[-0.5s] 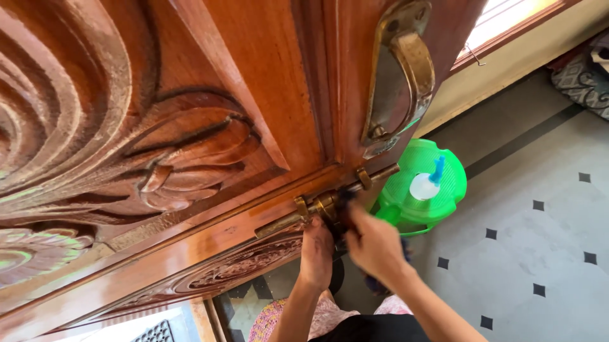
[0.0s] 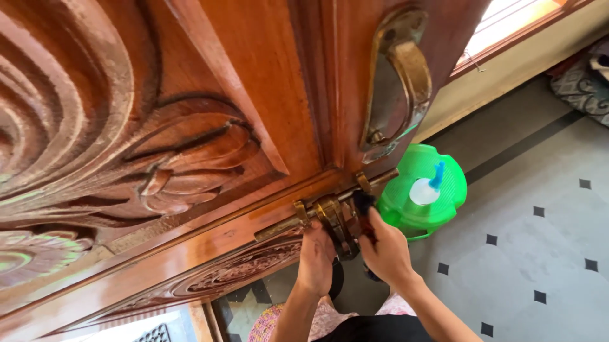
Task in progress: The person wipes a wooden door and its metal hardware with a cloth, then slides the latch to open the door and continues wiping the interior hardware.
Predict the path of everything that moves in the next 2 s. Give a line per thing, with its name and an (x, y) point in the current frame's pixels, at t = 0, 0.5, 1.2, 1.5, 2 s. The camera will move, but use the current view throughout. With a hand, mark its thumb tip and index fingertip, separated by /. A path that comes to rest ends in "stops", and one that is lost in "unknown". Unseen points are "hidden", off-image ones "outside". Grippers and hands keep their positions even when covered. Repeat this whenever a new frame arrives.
dark patterned cloth: (365, 217) (352, 272) (361, 268) (365, 265) (373, 256)
left hand: (316, 223)/(341, 208) (313, 228)/(335, 223) (321, 226)/(337, 218) (322, 225)/(343, 219) (323, 223)/(342, 215)
right hand: (363, 235)/(363, 210) (358, 222)/(356, 226) (363, 224)/(364, 229) (371, 222)/(378, 235) (377, 212)/(378, 221)

